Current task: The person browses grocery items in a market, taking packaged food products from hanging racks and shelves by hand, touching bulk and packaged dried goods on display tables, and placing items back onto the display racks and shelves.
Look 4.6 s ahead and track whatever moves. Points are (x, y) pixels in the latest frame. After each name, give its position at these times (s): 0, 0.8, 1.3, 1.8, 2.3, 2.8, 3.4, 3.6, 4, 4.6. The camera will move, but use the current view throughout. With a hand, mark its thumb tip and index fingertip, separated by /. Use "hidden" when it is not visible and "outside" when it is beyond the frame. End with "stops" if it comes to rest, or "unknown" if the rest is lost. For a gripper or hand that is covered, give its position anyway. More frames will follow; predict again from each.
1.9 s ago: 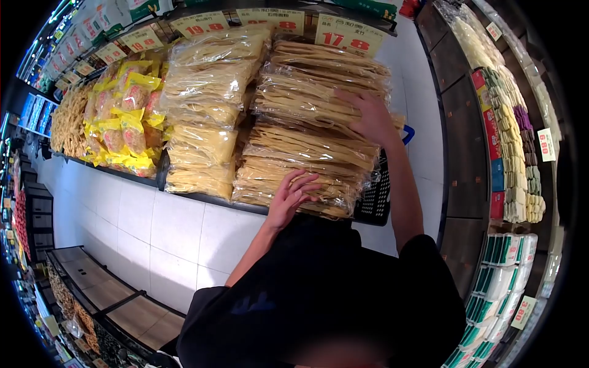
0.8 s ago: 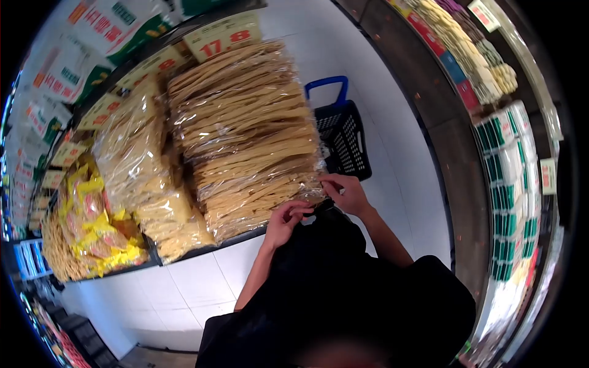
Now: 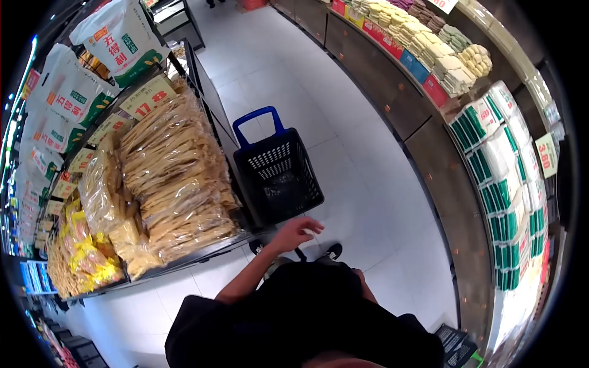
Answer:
left hand: (312, 239)/(320, 228) (324, 238)/(325, 236) (321, 104)/(323, 97) (307, 124)/(308, 125) (284, 85)/(285, 87) (220, 51)/(220, 48) (215, 48)/(214, 50) (209, 48)/(209, 50) (187, 52)/(187, 54) (155, 63)/(155, 66)
right hand: (350, 276)/(349, 276) (391, 200)/(387, 203) (391, 129)/(388, 133) (367, 107)/(365, 109) (269, 29)/(270, 32) (280, 37)/(281, 39) (214, 24)/(215, 25) (193, 25)/(194, 27) (189, 32)/(191, 33) (146, 56)/(148, 57)

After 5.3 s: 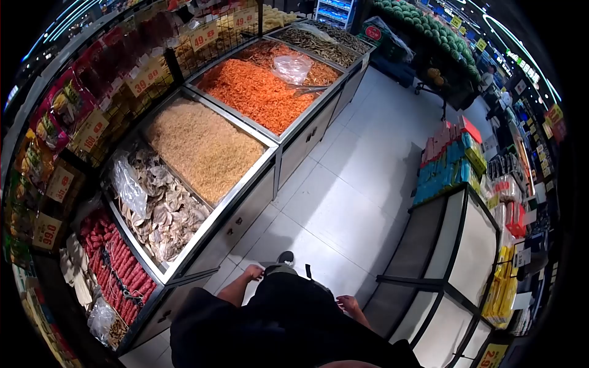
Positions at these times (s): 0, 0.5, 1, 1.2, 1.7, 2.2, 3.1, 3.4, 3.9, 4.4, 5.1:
red packet of dark meatballs: hidden outside outside outside outside outside outside outside (343, 47) (350, 44) (346, 42)
left hand: (264, 272)/(265, 274) (325, 176)/(326, 178) (329, 178)/(327, 180) (334, 156)/(331, 160) (335, 123)/(334, 127) (341, 110)/(340, 111) (367, 110)/(364, 111) (345, 89)/(346, 90) outside outside outside
right hand: (341, 298)/(337, 299) (366, 240)/(363, 243) (395, 127)/(393, 130) (381, 99)/(378, 101) (346, 47)/(343, 48) (308, 7)/(304, 7) outside outside (343, 46)/(341, 48) (351, 44)/(348, 45) (347, 42)/(345, 44)

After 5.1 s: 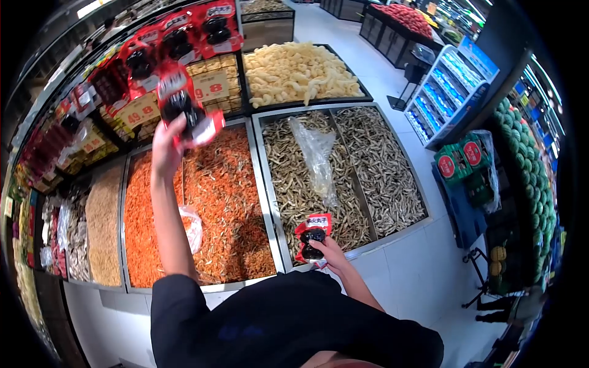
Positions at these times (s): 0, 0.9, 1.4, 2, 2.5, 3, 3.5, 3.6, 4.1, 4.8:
red packet of dark meatballs: (314, 238) (297, 233) (321, 238) (324, 244) (315, 238) (300, 237) (306, 238) (310, 240) (317, 240) (327, 241)
red packet of dark meatballs: (183, 106) (286, 238) (304, 241) (308, 245) (296, 239) (285, 238) (289, 241) (295, 242) (302, 242) (312, 241)
red packet of dark meatballs: (140, 63) (140, 63) (140, 63) (143, 67) (245, 203) (278, 242) (282, 250) (285, 252) (290, 250) (296, 248)
left hand: (186, 120)/(193, 108) (282, 240)/(288, 236) (234, 166)/(241, 159) (138, 61)/(142, 62) (247, 204)/(246, 193) (280, 237)/(279, 224) (281, 237)/(285, 228) (280, 238)/(280, 230) (215, 159)/(217, 153) (137, 52)/(148, 49)
right hand: (312, 242)/(309, 239) (293, 241)/(290, 235) (320, 239)/(313, 236) (325, 244)/(318, 240) (313, 244)/(307, 234) (295, 243)/(298, 225) (306, 237)/(297, 237) (311, 237)/(297, 239) unknown

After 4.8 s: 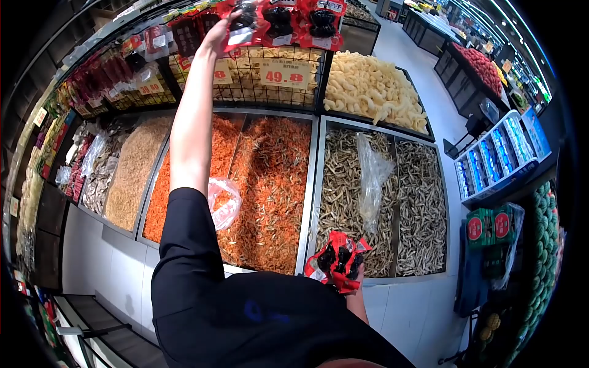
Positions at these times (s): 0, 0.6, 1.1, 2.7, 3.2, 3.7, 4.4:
red packet of dark meatballs: (355, 263) (353, 260) (338, 253) hidden (348, 260) (346, 260) (338, 255)
red packet of dark meatballs: (341, 259) (338, 254) (322, 249) hidden (334, 255) (331, 253) (320, 252)
red packet of dark meatballs: (325, 259) (321, 258) (306, 257) hidden (317, 260) (314, 261) (304, 255)
red packet of dark meatballs: (243, 20) (251, 138) (294, 243) hidden (236, 31) (239, 23) (239, 23)
left hand: (237, 14)/(248, 16) (253, 144)/(254, 129) (300, 244)/(301, 233) unknown
right hand: (362, 266)/(345, 254) (361, 260)/(343, 250) (343, 253)/(328, 247) unknown

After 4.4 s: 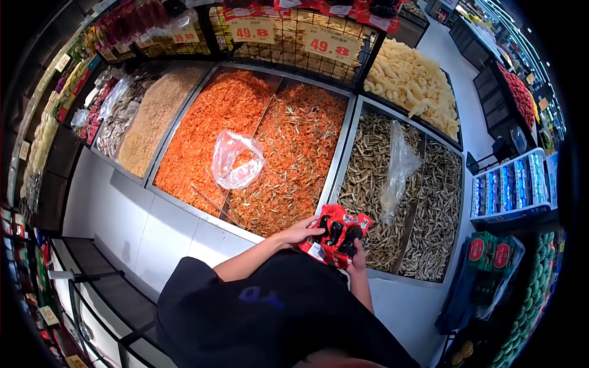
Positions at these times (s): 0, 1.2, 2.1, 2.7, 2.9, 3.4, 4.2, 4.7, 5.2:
red packet of dark meatballs: (335, 232) (340, 236) (339, 237) (333, 236) (330, 233) (328, 188) (385, 10) (385, 9) (382, 5)
red packet of dark meatballs: (318, 232) outside outside stops
left hand: (325, 230)/(329, 220) outside outside (352, 184)/(352, 174) (339, 236)/(341, 223) (329, 194)/(334, 165) (402, 14)/outside (393, 9)/outside (376, 149)/(379, 135)
right hand: (356, 239)/(341, 232) (361, 245)/(345, 236) (361, 245)/(345, 238) (353, 244)/(342, 237) (349, 239)/(342, 232) (358, 228)/(355, 224) (360, 242)/(356, 238) (359, 241)/(356, 237) (354, 242)/(351, 238)

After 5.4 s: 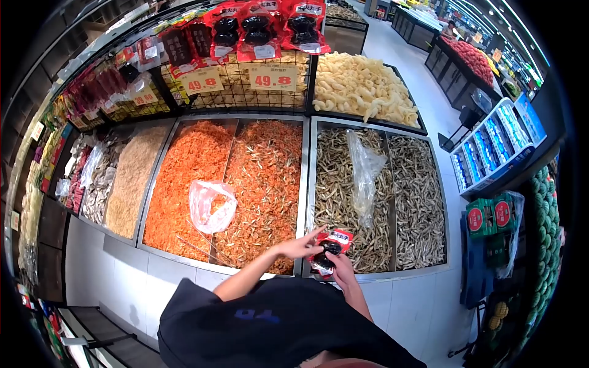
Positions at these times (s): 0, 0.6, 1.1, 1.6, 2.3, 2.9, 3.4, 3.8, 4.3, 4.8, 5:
red packet of dark meatballs: (329, 251) (262, 172) (219, 38) (222, 34) (223, 33) hidden hidden hidden hidden hidden hidden
left hand: (322, 249)/(323, 228) (256, 178)/(247, 157) (217, 41)/(209, 22) (221, 34)/(213, 17) (226, 104)/(218, 88) (268, 287)/(272, 280) (255, 355)/(256, 351) (204, 346)/(206, 345) (163, 321)/(163, 318) (153, 321)/(156, 320) (153, 316)/(157, 316)
right hand: (328, 254)/(325, 251) (319, 242)/(314, 234) (326, 243)/(321, 237) (327, 243)/(322, 238) (327, 249)/(321, 244) (313, 264)/(309, 263) (263, 273)/(260, 272) (222, 306)/(221, 305) (158, 286)/(158, 287) (103, 254)/(104, 257) (97, 247)/(98, 249)

